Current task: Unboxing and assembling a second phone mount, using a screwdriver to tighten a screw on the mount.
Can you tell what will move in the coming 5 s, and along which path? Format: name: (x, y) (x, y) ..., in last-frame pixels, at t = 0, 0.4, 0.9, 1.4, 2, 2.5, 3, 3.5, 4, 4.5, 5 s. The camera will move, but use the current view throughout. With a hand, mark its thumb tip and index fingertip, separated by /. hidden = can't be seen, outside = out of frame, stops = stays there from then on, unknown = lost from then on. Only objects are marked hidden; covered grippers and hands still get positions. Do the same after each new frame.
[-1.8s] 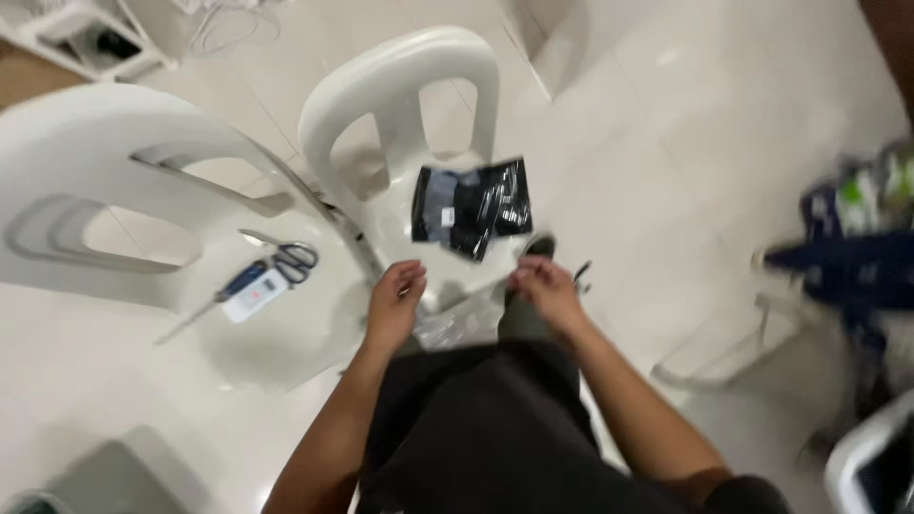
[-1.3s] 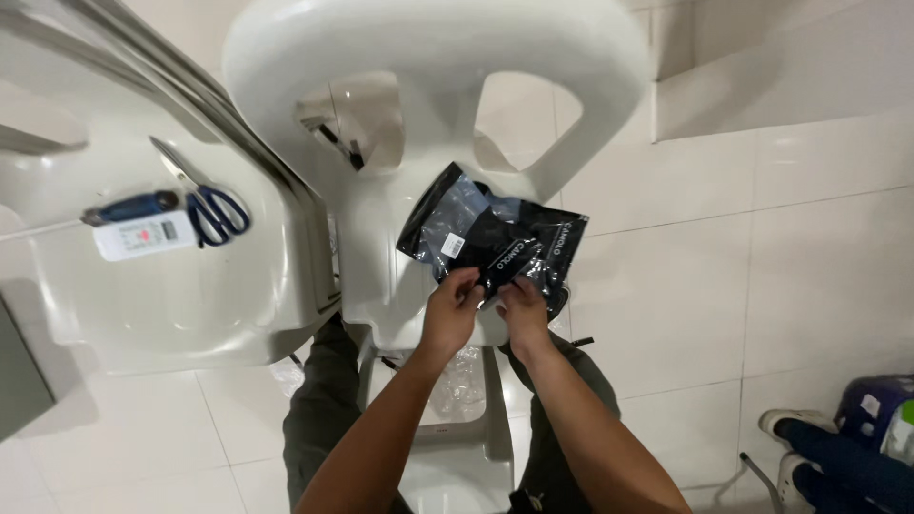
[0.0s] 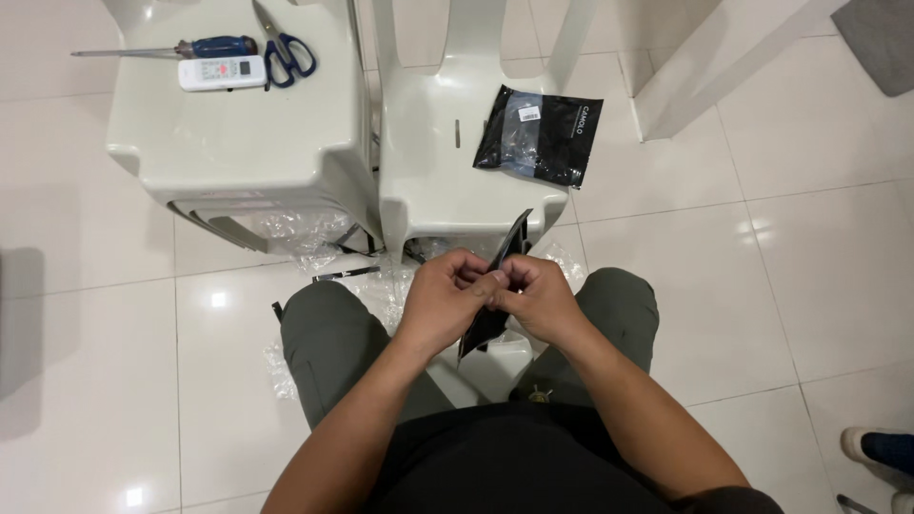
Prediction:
black and blue CAMOLO pouch: (496, 283) (497, 266) (489, 264) (480, 303) (475, 325) (491, 315) (466, 297) (484, 283) (502, 277) (507, 226) (479, 251)
left hand: (501, 274)/(493, 272) (491, 255)/(493, 255) (483, 259)/(488, 265) (484, 309)/(477, 319) (478, 322)/(468, 344) (447, 313)/(437, 325) (467, 307)/(452, 324) (495, 336)/(483, 341) (481, 307)/(471, 312) (494, 213)/(482, 229) (459, 235)/(450, 256)
right hand: (480, 294)/(498, 289) (480, 291)/(497, 275) (481, 279)/(492, 277) (492, 315)/(496, 324) (481, 335)/(489, 351) (540, 308)/(544, 287) (503, 326)/(495, 327) (480, 330)/(490, 321) (505, 312)/(505, 308) (554, 223)/(570, 196) (570, 214)/(578, 200)

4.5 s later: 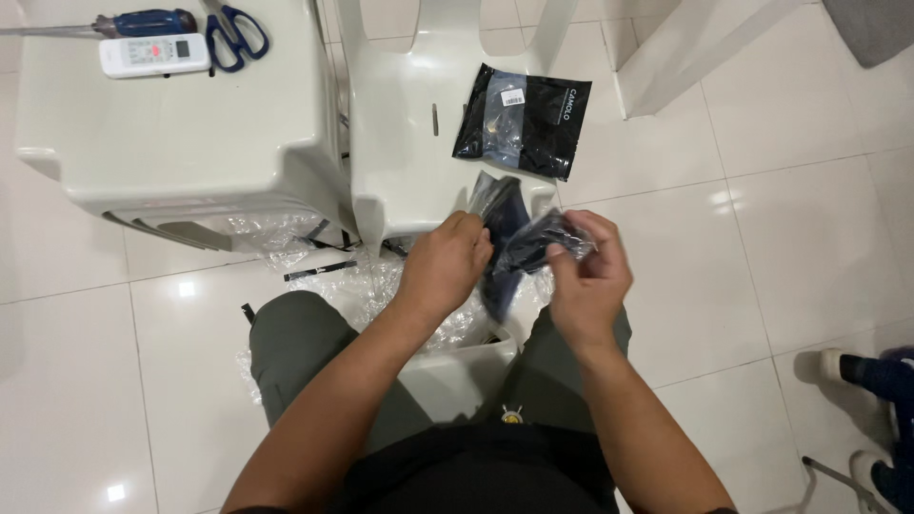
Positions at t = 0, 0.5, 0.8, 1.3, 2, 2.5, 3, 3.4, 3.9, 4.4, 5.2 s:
black and blue CAMOLO pouch: (498, 240) (468, 267) (448, 296) (435, 309) (440, 311) (464, 291) (466, 308) (421, 250) (388, 226) (405, 224) (439, 87)
black rectangular mount clamp: (543, 241) (541, 236) (498, 243) (463, 183) (463, 175) stops
black phone mount cradle: hidden hidden hidden hidden hidden hidden hidden (510, 243) hidden hidden (423, 165)
small clear plastic bag: (553, 238) (538, 242) (501, 249) (461, 184) (467, 180) stops
small clear plastic bag: hidden hidden hidden hidden hidden hidden hidden (528, 231) hidden hidden (429, 169)
left hand: (485, 231)/(472, 247) (446, 253)/(437, 276) (426, 287)/(420, 310) (417, 302)/(404, 324) (429, 305)/(415, 325) (469, 343)/(455, 356) (387, 277)/(393, 279) (350, 266)/(363, 269) (318, 267)/(336, 265) (310, 260)/(326, 270) (405, 128)/(383, 91)
right hand: (551, 243)/(570, 215) (568, 229)/(575, 212) (517, 225)/(525, 216) (459, 200)/(458, 188) (434, 318)/(416, 297) (460, 339)/(476, 328) (457, 333)/(459, 288) (558, 262)/(558, 247) (443, 177)/(443, 160) (513, 198)/(488, 194) (505, 132)/(522, 107)

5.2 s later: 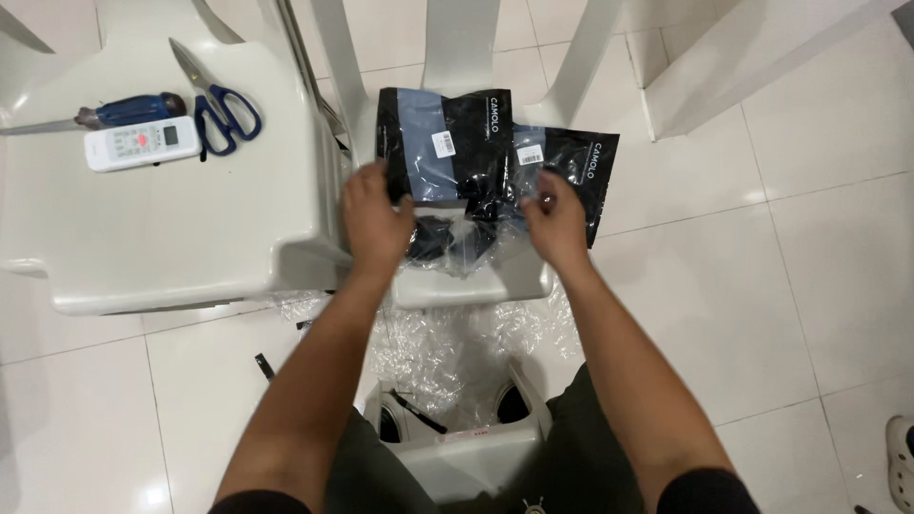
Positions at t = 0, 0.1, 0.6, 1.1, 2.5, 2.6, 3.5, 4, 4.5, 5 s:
black rectangular mount clamp: (478, 240) (478, 240) (525, 250) (524, 444) hidden hidden (463, 450) (461, 429) (458, 446) (494, 444)
small clear plastic bag: (481, 246) (484, 239) (529, 247) (533, 405) (486, 425) (482, 425) (477, 428) (476, 412) (473, 428) (441, 374)
left hand: (408, 200)/(383, 164) (459, 237)/(452, 208) (489, 279)/(480, 245) (527, 419)/(537, 408) (499, 455)/(488, 444) (485, 444)/(479, 442) (431, 422)/(449, 410) (422, 414)/(417, 409) (420, 410)/(419, 417) (410, 367)/(411, 371)
right hand: (518, 201)/(536, 171) (517, 233)/(527, 208) (543, 255)/(546, 234) (570, 378)/(575, 340) (490, 440)/(481, 440) (490, 448)/(489, 425) (494, 472)/(482, 420) (484, 469)/(493, 409) (462, 492)/(469, 441) (505, 467)/(502, 416)

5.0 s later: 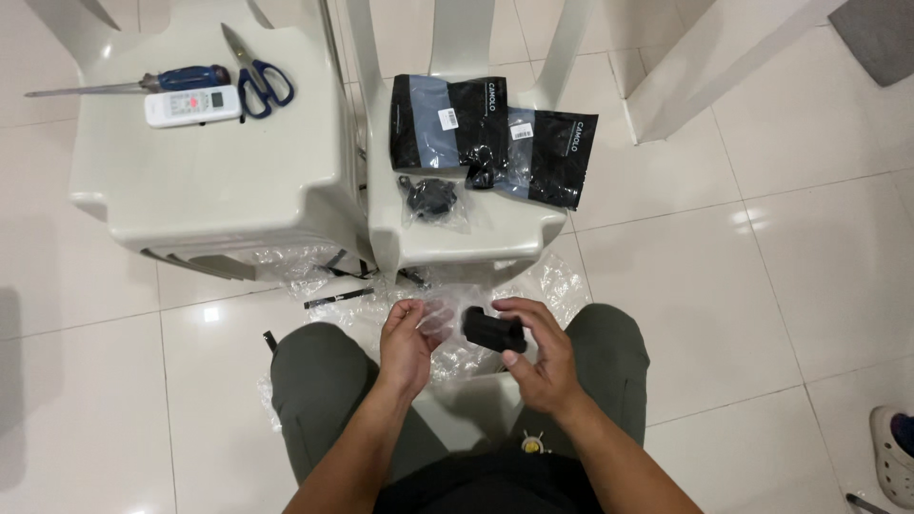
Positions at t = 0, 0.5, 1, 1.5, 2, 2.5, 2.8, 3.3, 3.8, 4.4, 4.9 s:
black rectangular mount clamp: (493, 330) (503, 203) (481, 201) stops
black phone mount cradle: (430, 197) (430, 197) (430, 197) (430, 197) (430, 191) (437, 212) (455, 316) (468, 344) (461, 316) (465, 294) (444, 306)
small clear plastic bag: (444, 317) (432, 243) (432, 244) (454, 272) hidden hidden hidden hidden hidden hidden hidden
small clear plastic bag: (434, 203) (434, 203) (434, 203) (434, 203) (428, 196) (446, 211) (459, 298) (466, 323) (467, 312) (466, 301) (456, 301)
left hand: (418, 302)/(418, 306) (397, 253)/(396, 256) (398, 249)/(396, 251) (421, 260)/(411, 252) (473, 222)/(478, 202) (420, 201)/(422, 202) (452, 285)/(453, 284) (468, 331)/(471, 337) (441, 314)/(436, 333) (448, 298)/(446, 302) (424, 275)/(441, 279)
right hand: (502, 348)/(499, 315) (506, 228)/(504, 199) (509, 236)/(503, 216) (493, 286)/(498, 260) (492, 289)/(503, 267) (489, 266)/(488, 245) (480, 298)/(472, 296) (461, 339)/(473, 345) (508, 300)/(516, 295) (501, 326)/(481, 274) (476, 332)/(472, 295)

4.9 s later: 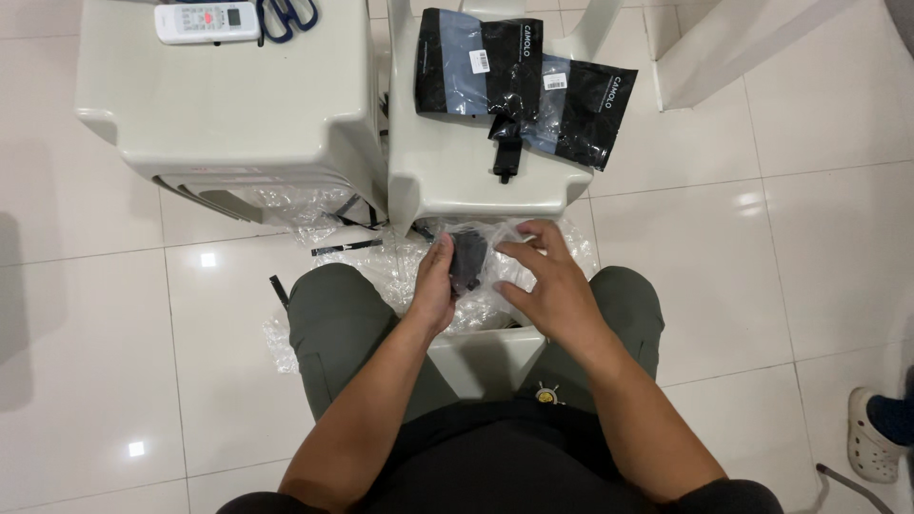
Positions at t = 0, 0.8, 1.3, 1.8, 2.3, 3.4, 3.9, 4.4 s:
black phone mount cradle: (467, 261) (479, 251) (487, 254) (486, 250) (508, 164) (472, 146) stops
small clear plastic bag: (478, 257) (489, 251) (483, 253) (474, 247) (432, 199) (447, 198) (471, 219) (418, 191)
black thumb screw: hidden hidden hidden hidden (543, 170) (517, 187) (509, 214) (501, 239)
left hand: (448, 228)/(463, 234) (457, 242)/(461, 237) (455, 247)/(458, 237) (448, 236)/(455, 241) (397, 204)/(404, 199) (394, 189)/(408, 188) (454, 204)/(447, 193) (393, 189)/(390, 184)
right hand: (502, 288)/(501, 251) (515, 258)/(503, 242) (492, 266)/(506, 225) (500, 257)/(499, 225) (532, 164)/(534, 133) (506, 185)/(498, 167) (486, 207)/(469, 204) (511, 216)/(491, 209)

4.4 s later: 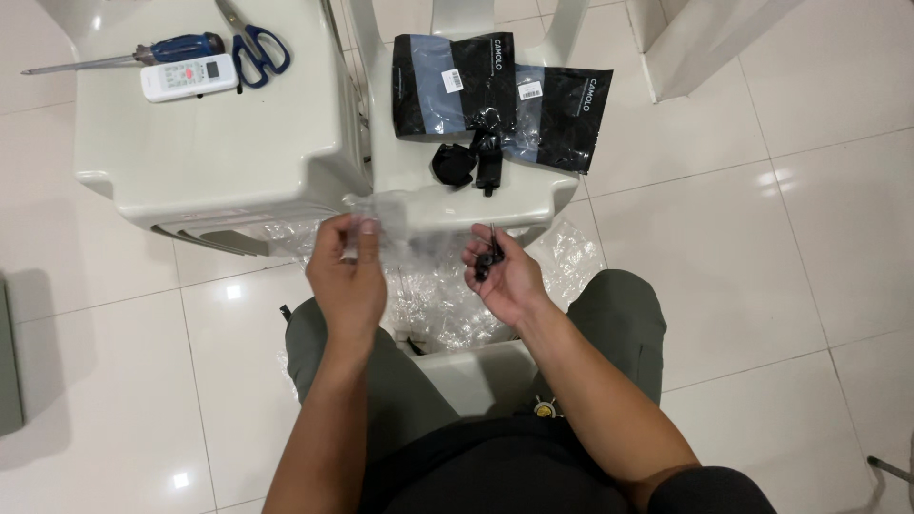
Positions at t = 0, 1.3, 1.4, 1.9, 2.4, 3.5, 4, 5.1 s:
black rectangular mount clamp: (488, 168) (488, 168) (488, 168) (488, 168) (488, 168) (476, 180) (468, 187) (465, 182)
black thumb screw: (488, 257) (496, 254) (497, 254) (505, 261) (519, 211) (531, 209) (529, 213) (527, 154)
left hand: (364, 224)/(362, 219) (457, 254)/(460, 234) (464, 249)/(479, 237) (459, 261)/(458, 249) (476, 179)/(468, 162) (474, 198)/(473, 190) stops
right hand: (496, 233)/(476, 228) (491, 268)/(490, 232) (491, 264)/(493, 233) (489, 264)/(496, 247) (522, 209)/(519, 203) (541, 199)/(532, 201) (521, 213)/(527, 203) (522, 156)/(524, 141)

